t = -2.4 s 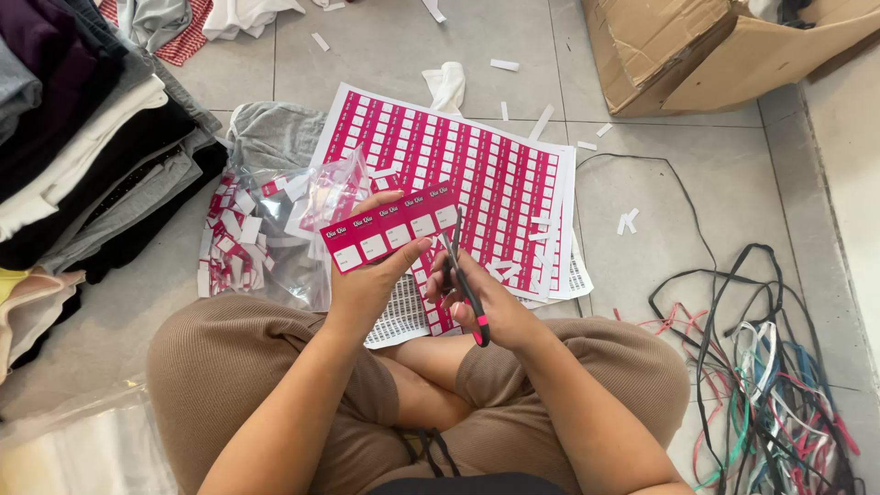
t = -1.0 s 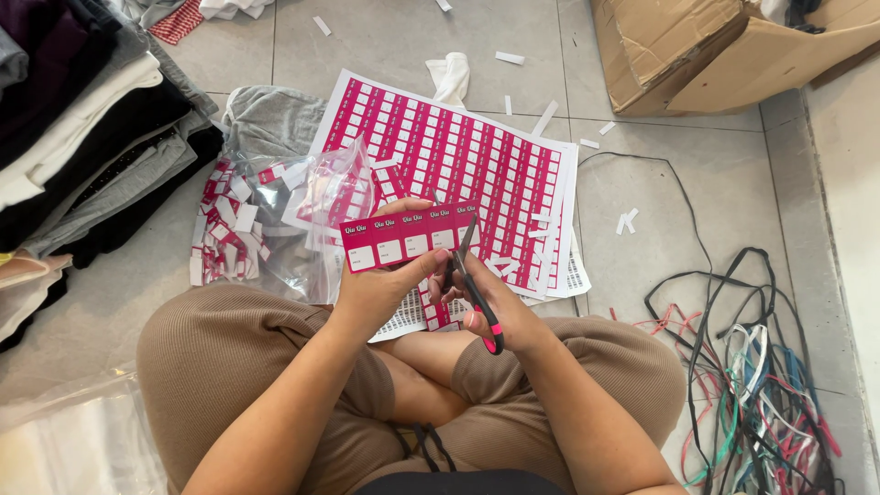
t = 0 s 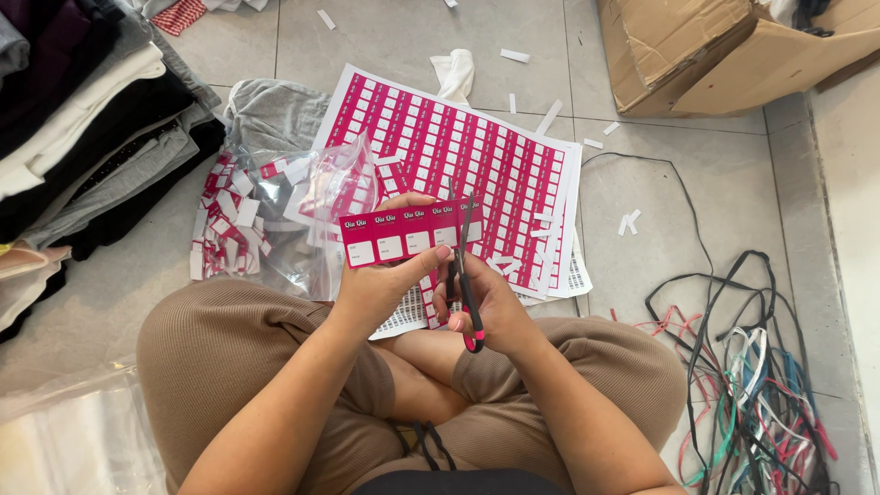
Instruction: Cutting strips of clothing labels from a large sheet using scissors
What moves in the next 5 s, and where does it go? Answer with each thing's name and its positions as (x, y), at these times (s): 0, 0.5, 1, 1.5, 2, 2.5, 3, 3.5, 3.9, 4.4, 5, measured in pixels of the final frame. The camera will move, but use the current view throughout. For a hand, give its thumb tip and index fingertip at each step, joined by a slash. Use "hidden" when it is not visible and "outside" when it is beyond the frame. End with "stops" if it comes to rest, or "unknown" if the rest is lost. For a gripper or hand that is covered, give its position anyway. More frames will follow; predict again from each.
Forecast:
left hand: (447, 252)/(424, 196) (444, 252)/(423, 196) (449, 254)/(431, 199) (452, 257)/(436, 201) (448, 256)/(434, 201) (458, 265)/(449, 208) (458, 273)/(452, 217) (457, 272)/(451, 219) (456, 271)/(450, 218) (435, 241)/(471, 199) (396, 220)/(428, 190)
right hand: (448, 333)/(435, 275) (443, 330)/(437, 282) (448, 331)/(445, 286) (449, 328)/(445, 280) (445, 323)/(445, 286) (444, 326)/(450, 287) (447, 327)/(452, 290) (446, 327)/(451, 283) (449, 324)/(450, 291) (442, 324)/(439, 290) (471, 295)/(447, 273)

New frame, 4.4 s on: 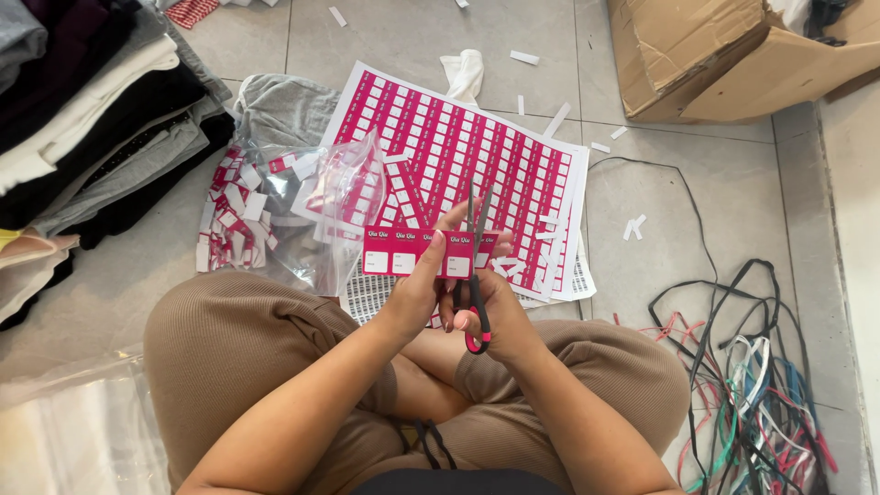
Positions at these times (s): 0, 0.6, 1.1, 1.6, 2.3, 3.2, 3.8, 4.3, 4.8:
left hand: (445, 237)/(480, 198) (405, 217)/(437, 187) (301, 217)/(332, 195) (398, 209)/(418, 183) (480, 274)/(475, 210) (458, 247)/(437, 186) (456, 249)/(439, 192) stops
right hand: (448, 322)/(445, 288) (478, 293)/(454, 271) (495, 268)/(472, 258) (484, 269)/(482, 245) (496, 244)/(524, 224) (464, 311)/(452, 255) (468, 312)/(449, 253) (469, 305)/(451, 256) (457, 309)/(453, 274)

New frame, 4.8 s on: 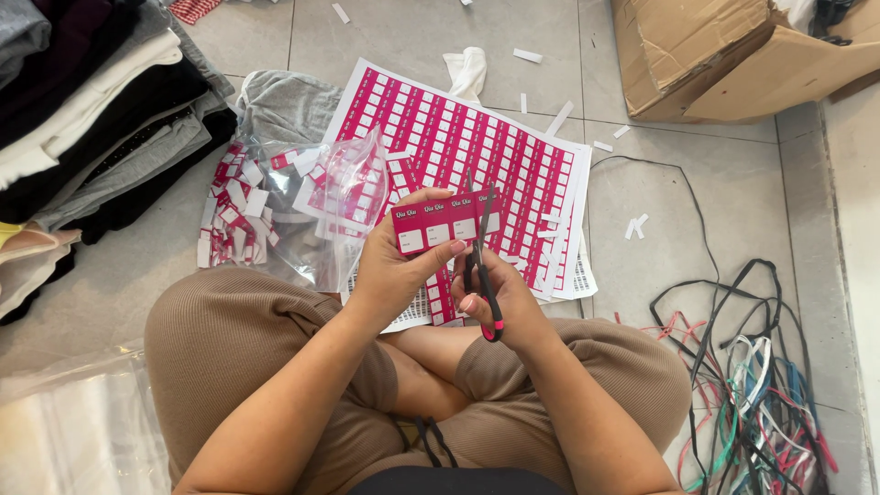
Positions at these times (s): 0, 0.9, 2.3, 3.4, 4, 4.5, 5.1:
left hand: (458, 245)/(441, 191) (462, 251)/(449, 195) (470, 262)/(462, 204) (473, 266)/(471, 210) (470, 270)/(473, 214) (451, 246)/(466, 191) (431, 230)/(465, 189)

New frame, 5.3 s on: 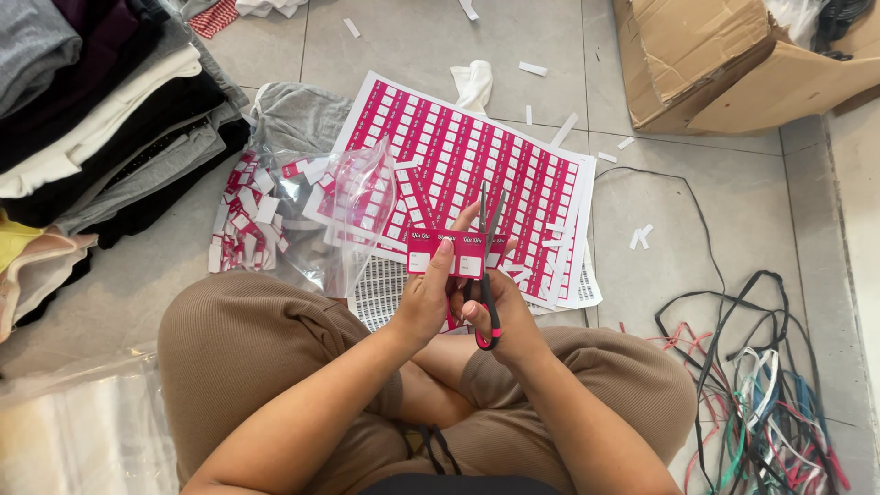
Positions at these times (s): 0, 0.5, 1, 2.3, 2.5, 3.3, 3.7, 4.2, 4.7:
left hand: (444, 240)/(476, 203) (438, 243)/(469, 214) (339, 207)/(365, 184) (345, 205)/(363, 202) (331, 198)/(345, 197) (471, 251)/(490, 249) (472, 255)/(470, 221) (431, 225)/(423, 196) (447, 230)/(442, 197)
right hand: (459, 304)/(457, 287) (457, 285)/(458, 289) (475, 279)/(470, 271) (507, 242)/(490, 249) (501, 246)/(485, 252) (460, 261)/(484, 241) (496, 251)/(522, 233) (449, 319)/(448, 264) (462, 320)/(448, 265)

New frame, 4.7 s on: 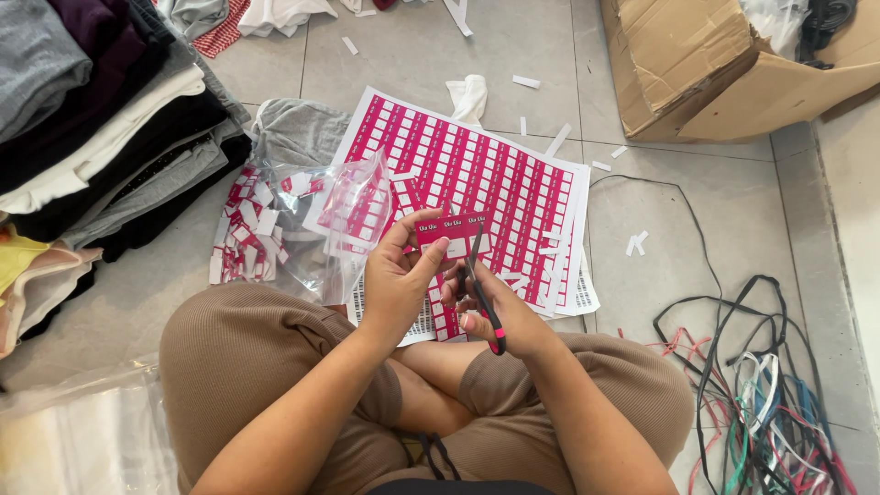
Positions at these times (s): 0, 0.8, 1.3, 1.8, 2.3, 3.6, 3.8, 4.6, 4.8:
left hand: (444, 239)/(438, 207) (446, 240)/(443, 207) (437, 243)/(436, 215) (439, 239)/(439, 214) (438, 237)/(437, 212) (443, 246)/(443, 221) (443, 247)/(443, 221) (456, 250)/(457, 221) (455, 250)/(457, 219)
right hand: (459, 326)/(446, 272) (468, 329)/(447, 273) (462, 325)/(446, 278) (454, 313)/(447, 283) (443, 313)/(448, 284) (452, 318)/(454, 289) stops

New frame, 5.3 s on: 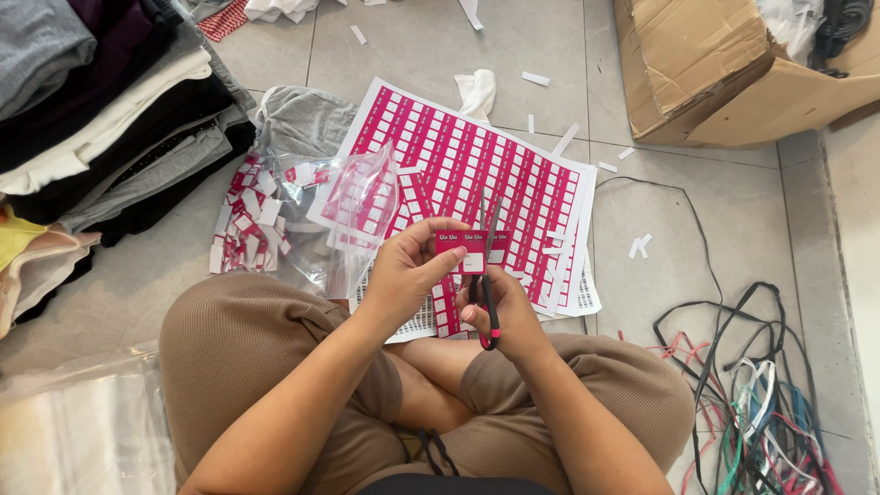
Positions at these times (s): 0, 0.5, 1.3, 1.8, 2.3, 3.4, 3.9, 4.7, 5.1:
left hand: (468, 252)/(470, 222) (474, 253)/(476, 222) (475, 256)/(479, 227) (472, 255)/(476, 225) (460, 245)/(495, 220) (393, 221)/(379, 184) (487, 273)/(479, 224) (441, 228)/(436, 204) (448, 237)/(444, 209)
right hand: (457, 312)/(464, 284) (460, 312)/(467, 284) (454, 312)/(467, 285) (461, 305)/(473, 290) (454, 311)/(454, 301) (464, 294)/(467, 273) (497, 256)/(527, 246) (453, 326)/(454, 275) (454, 323)/(453, 276)

